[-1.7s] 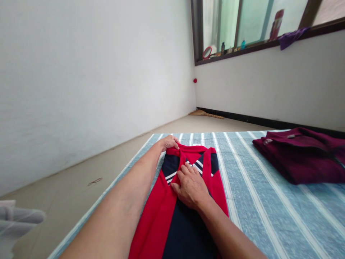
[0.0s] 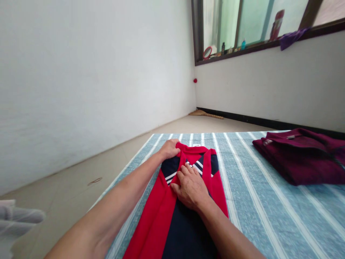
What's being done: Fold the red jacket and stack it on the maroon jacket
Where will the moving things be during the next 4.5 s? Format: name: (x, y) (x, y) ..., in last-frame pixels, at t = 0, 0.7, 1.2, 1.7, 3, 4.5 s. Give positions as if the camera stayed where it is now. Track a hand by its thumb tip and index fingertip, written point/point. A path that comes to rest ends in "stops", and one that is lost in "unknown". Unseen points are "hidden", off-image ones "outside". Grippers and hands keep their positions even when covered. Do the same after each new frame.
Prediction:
left hand: (183, 149)/(182, 146) (179, 176)/(188, 171) (181, 175)/(187, 174) (181, 176)/(187, 174) (180, 146)/(178, 144) (181, 155)/(182, 159)

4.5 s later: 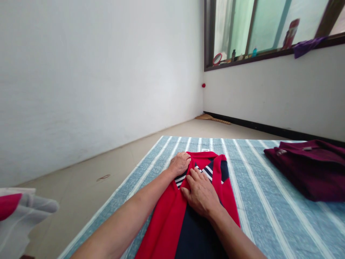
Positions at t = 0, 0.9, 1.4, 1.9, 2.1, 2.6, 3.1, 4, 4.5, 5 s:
red and navy jacket: (191, 217) (192, 210) (199, 208) (200, 210) (203, 209) (205, 210) (205, 209) (200, 209) (198, 213) (199, 216)
left hand: (190, 158)/(191, 162) (193, 156)/(197, 156) (214, 167)/(218, 163) (212, 167)/(213, 161) (215, 167)/(217, 163) (220, 168)/(220, 168) (217, 169)/(219, 167) (203, 156)/(206, 154) (202, 171)/(199, 162) (208, 219)/(196, 189)
right hand: (183, 187)/(185, 178) (192, 178)/(188, 178) (225, 162)/(224, 158) (222, 158)/(223, 154) (222, 158)/(223, 153) (224, 156)/(223, 153) (217, 161)/(215, 157) (218, 171)/(212, 157) (216, 170)/(211, 160) (217, 170)/(212, 166)

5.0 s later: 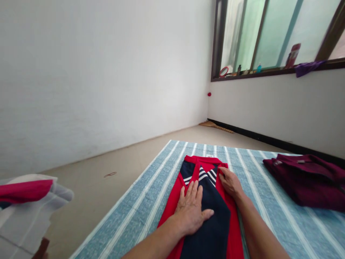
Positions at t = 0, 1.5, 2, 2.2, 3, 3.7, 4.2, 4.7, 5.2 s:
red and navy jacket: (204, 210) outside outside outside outside outside outside outside outside
left hand: (212, 211)/(202, 187) outside/(177, 255) outside/(177, 258) outside outside/(165, 254) outside outside outside outside
right hand: (220, 173)/(216, 169) outside outside outside outside outside outside outside outside

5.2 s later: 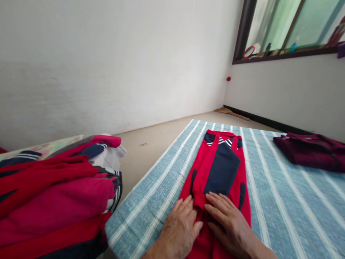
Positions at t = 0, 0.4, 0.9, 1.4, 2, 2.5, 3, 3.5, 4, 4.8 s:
left hand: (197, 224)/(200, 214) (193, 210)/(198, 196) (194, 200)/(199, 203) (192, 204)/(201, 193) (195, 191)/(198, 194) (201, 200)/(203, 194) (205, 199)/(203, 194) (211, 211)/(204, 193) stops
right hand: (213, 220)/(203, 207) (220, 213)/(215, 200) (221, 212)/(215, 204) (224, 212)/(217, 211) (225, 215)/(220, 219) (230, 214)/(221, 212) (221, 232)/(221, 217) (229, 225)/(230, 229) (233, 225)/(227, 230) (230, 219)/(226, 231)

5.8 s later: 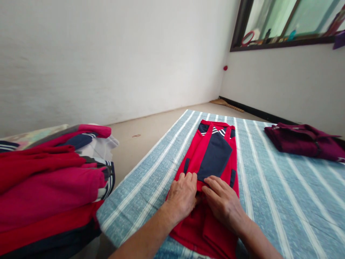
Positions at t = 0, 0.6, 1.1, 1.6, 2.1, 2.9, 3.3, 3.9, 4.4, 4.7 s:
left hand: (194, 194)/(196, 179) (195, 197)/(196, 177) (194, 180)/(194, 178) (209, 180)/(208, 167) (211, 182)/(208, 168) (209, 179)/(207, 167) (210, 183)/(207, 169) unknown
right hand: (208, 193)/(201, 190) (210, 198)/(201, 200) (212, 199)/(201, 199) (210, 200)/(202, 201) (211, 197)/(208, 204) (210, 196)/(210, 205) (210, 195)/(209, 204) (211, 197)/(208, 204) (205, 204)/(204, 207) (207, 202)/(208, 210)

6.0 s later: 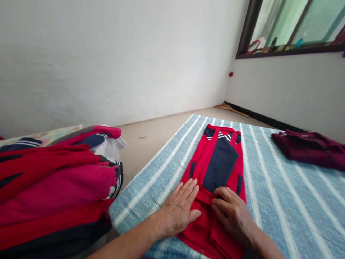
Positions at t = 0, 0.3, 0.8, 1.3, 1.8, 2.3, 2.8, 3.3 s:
left hand: (198, 214)/(201, 188) (196, 212)/(202, 187) (180, 194)/(193, 186) (168, 197)/(187, 189) (172, 198)/(189, 187) (176, 193)/(191, 182) (180, 204)/(196, 184) (187, 201)/(201, 189)
right hand: (215, 203)/(211, 207) (214, 203)/(211, 207) (231, 234)/(225, 221) (235, 242)/(223, 230) (234, 242)/(224, 216) (239, 236)/(226, 214) (242, 230)/(227, 214) (235, 220)/(222, 199)

